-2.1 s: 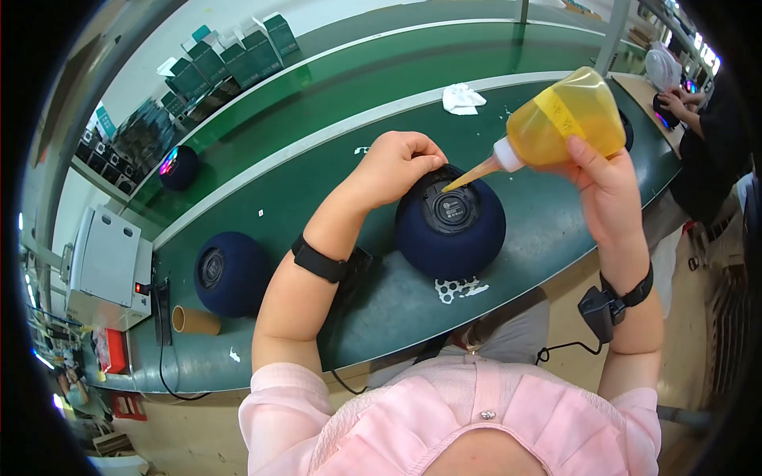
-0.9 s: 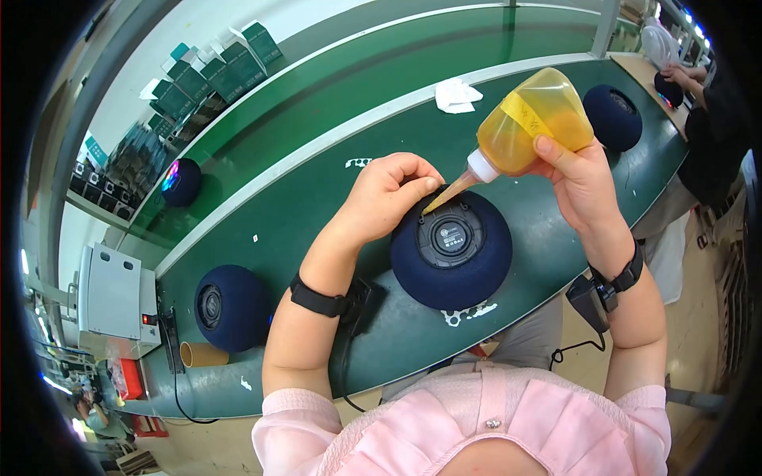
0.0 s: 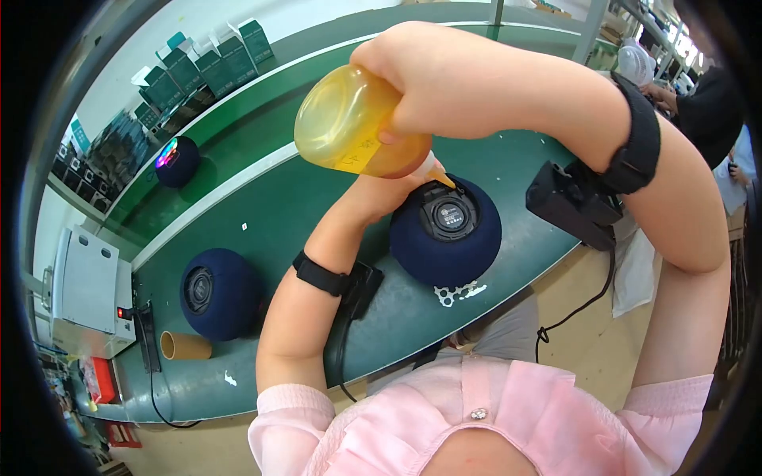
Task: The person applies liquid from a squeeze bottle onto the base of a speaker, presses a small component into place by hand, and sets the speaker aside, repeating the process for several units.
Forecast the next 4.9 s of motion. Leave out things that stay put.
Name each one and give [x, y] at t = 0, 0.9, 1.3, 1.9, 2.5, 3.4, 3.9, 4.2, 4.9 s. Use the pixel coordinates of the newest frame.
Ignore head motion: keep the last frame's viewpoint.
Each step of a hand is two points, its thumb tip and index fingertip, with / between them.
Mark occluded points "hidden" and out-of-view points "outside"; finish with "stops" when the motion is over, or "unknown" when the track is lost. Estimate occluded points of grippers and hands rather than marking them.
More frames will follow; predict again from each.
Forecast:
yellow squeeze bottle: [360, 124] [510, 108] [562, 150] [572, 171] [574, 205] [540, 198] [546, 201] [545, 205] [565, 192]
navy round speaker: [445, 232] [445, 232] [450, 235] [480, 242] [470, 259] [449, 274] [461, 277] [462, 279] [473, 287]
left hand: [441, 166]/[438, 161] [435, 170]/[438, 170] [429, 240]/[389, 212] [458, 188]/[459, 173] [435, 203]/[444, 193] [432, 204]/[413, 175] [437, 211]/[418, 179] [440, 212]/[418, 179] [451, 220]/[437, 193]
right hand: [398, 128]/[384, 87] [518, 133]/[517, 85] [564, 171]/[571, 132] [577, 187]/[574, 155] [575, 228]/[590, 186] [542, 224]/[557, 177] [550, 226]/[565, 176] [543, 234]/[566, 178] [568, 222]/[575, 155]

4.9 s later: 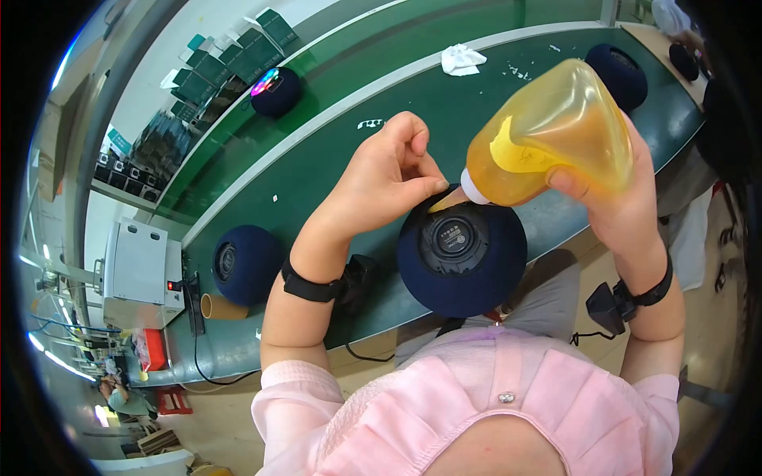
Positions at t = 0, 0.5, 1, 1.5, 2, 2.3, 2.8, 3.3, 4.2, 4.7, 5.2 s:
yellow squeeze bottle: [548, 139] [398, 118] [343, 163] [516, 93] [592, 146] [580, 143] [633, 127] [608, 135] [607, 183] [626, 202] [691, 200]
navy round speaker: [462, 252] [468, 250] [471, 251] [471, 242] [477, 217] [501, 193] [568, 89] stops
navy round speaker: [275, 92] [275, 92] [275, 92] [275, 92] [275, 92] [275, 92] [275, 92] [333, 42] [448, 163] [431, 171] [431, 171]
left hand: [437, 180]/[416, 153] [479, 173]/[483, 114] [457, 174]/[458, 122] [454, 174]/[442, 146] [438, 240]/[398, 170] [481, 235]/[450, 156] [435, 17]/[411, 19] [320, 40]/[321, 58] [425, 210]/[457, 179] outside [283, 267]/[283, 247]
right hand: [551, 177]/[561, 94] [477, 156]/[435, 89] [443, 160]/[408, 128] [529, 139]/[515, 49] [601, 154]/[589, 134] [588, 146]/[565, 138] [642, 140]/[622, 122] [615, 142]/[599, 129] [621, 192]/[599, 174] [639, 215]/[616, 191] [690, 219]/[680, 185]

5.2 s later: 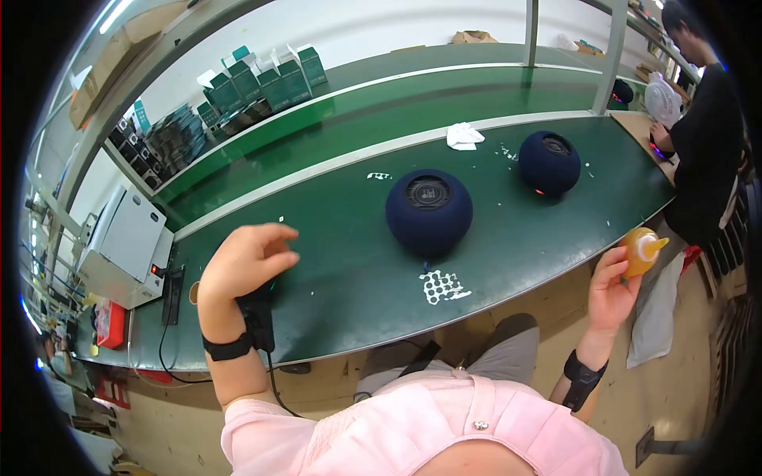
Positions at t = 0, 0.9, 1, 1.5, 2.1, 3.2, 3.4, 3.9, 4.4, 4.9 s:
yellow squeeze bottle: [639, 251] [601, 195] [572, 175] [419, 122] [336, 164] [374, 144] [384, 140] [465, 134] [492, 149] [499, 166]
navy round speaker: [429, 213] [423, 241] [422, 248] [421, 252] [419, 251] [416, 244] [422, 248] stops
left hand: [296, 264]/[298, 250] [405, 197]/[413, 192] [413, 202]/[420, 198] [420, 205]/[425, 205] [422, 202]/[423, 205] [408, 202]/[409, 183] [407, 215]/[395, 214] [403, 218]/[402, 213] [399, 205]/[397, 203] [400, 204]/[399, 204]
right hand: [639, 267]/[630, 240] [620, 207]/[605, 183] [588, 188]/[574, 164] [426, 124]/[421, 103] [358, 169]/[357, 143] [394, 157]/[381, 126] [410, 155]/[392, 121] [470, 154]/[472, 109] [496, 163]/[503, 129] [499, 178]/[513, 149]

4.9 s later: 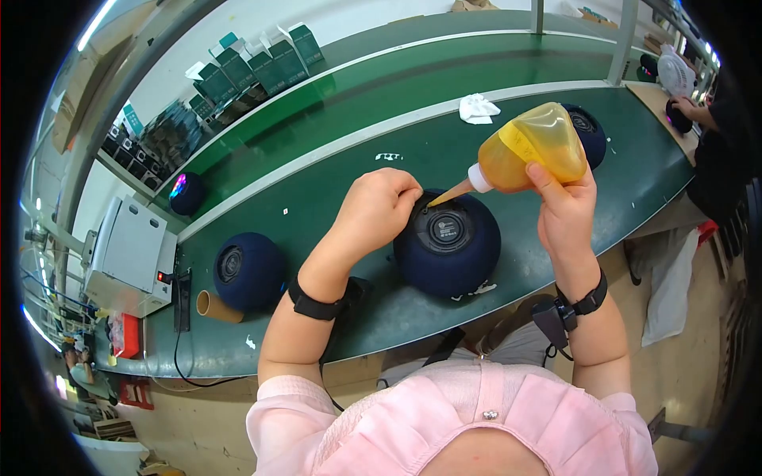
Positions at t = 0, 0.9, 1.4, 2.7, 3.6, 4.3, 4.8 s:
yellow squeeze bottle: [531, 150] [525, 188] [524, 194] [490, 166] [443, 174] [317, 181] [331, 176]
navy round speaker: [446, 244] [447, 235] [448, 236] [413, 252] stops
left hand: [416, 194]/[414, 194] [430, 168]/[426, 175] [420, 227]/[398, 203] [383, 205]/[387, 202] [400, 207]/[405, 190] [393, 190]/[383, 140] [406, 197]/[396, 145]
right hand: [533, 165]/[546, 130] [522, 213]/[549, 169] [514, 220]/[544, 175] [491, 178]/[496, 146] [454, 191]/[447, 151] [355, 178]/[345, 150] [367, 180]/[366, 151]

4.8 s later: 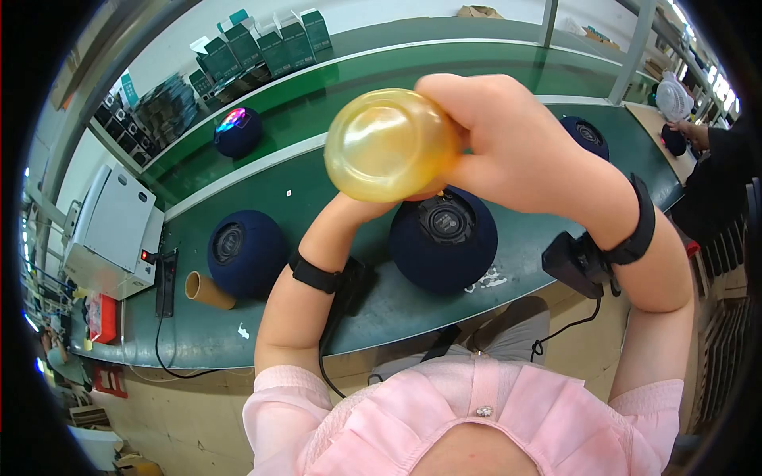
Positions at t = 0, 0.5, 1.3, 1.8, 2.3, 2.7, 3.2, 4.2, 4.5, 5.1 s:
yellow squeeze bottle: [393, 145] [550, 188] [609, 220] [628, 227] [587, 196] [584, 204] [590, 207] [608, 166] [596, 166] [580, 178]
navy round speaker: [443, 239] [457, 245] [552, 160] [615, 130] [616, 119] stops
navy round speaker: [246, 253] [246, 253] [246, 253] [246, 253] [247, 257] [321, 213] [479, 186] [460, 221] [459, 220] [466, 225]
left hand: [443, 183]/[437, 130] [416, 274]/[426, 193] [534, 178]/[509, 131] [590, 148]/[577, 117] [229, 225]/[198, 225] [325, 183]/[287, 176] [462, 156]/[453, 147] [453, 184]/[449, 169] [442, 181]/[445, 173] [430, 177]/[427, 155]
right hand: [431, 155]/[436, 125] [557, 199]/[558, 173] [616, 227]/[603, 214] [631, 234]/[621, 221] [594, 207]/[580, 192] [593, 216]/[579, 200] [597, 217]/[586, 201] [613, 185]/[626, 148] [601, 185]/[601, 152] [588, 187]/[576, 169]

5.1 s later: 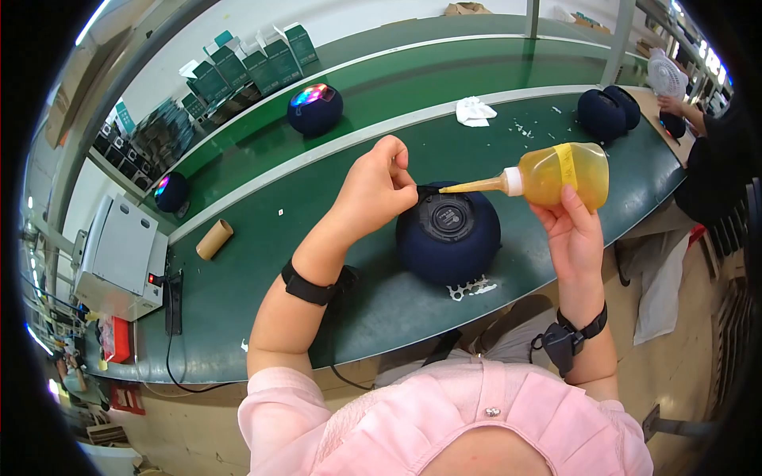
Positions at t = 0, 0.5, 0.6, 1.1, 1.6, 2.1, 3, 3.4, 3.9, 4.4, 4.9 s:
yellow squeeze bottle: [562, 176] [537, 169] [536, 166] [521, 130] [515, 133] [517, 146] [357, 160] [356, 166] [523, 117] [562, 182] [567, 200]
navy round speaker: [448, 233] [446, 233] [445, 234] [444, 233] [441, 232] [441, 233] [449, 233] [449, 234] [451, 214] [448, 203] [448, 203]
navy round speaker: [314, 109] [314, 109] [314, 109] [314, 109] [314, 109] [314, 109] [314, 109] [314, 109] [314, 109] [403, 76] [416, 84]
left hand: [405, 190]/[399, 169] [407, 190]/[397, 170] [405, 190]/[396, 171] [404, 190]/[396, 170] [415, 185]/[419, 171] [438, 184]/[458, 169] [435, 177]/[439, 160] [441, 192]/[435, 137] [466, 165]/[468, 144] [399, 60]/[383, 76] [412, 79]/[381, 65]
right hand: [571, 185]/[558, 167] [539, 186]/[554, 151] [537, 183]/[551, 145] [523, 142]/[528, 110] [522, 152]/[528, 104] [524, 164]/[526, 121] [395, 155]/[384, 135] [390, 159]/[374, 138] [530, 136]/[533, 101] [559, 198]/[574, 170] [551, 231]/[583, 172]

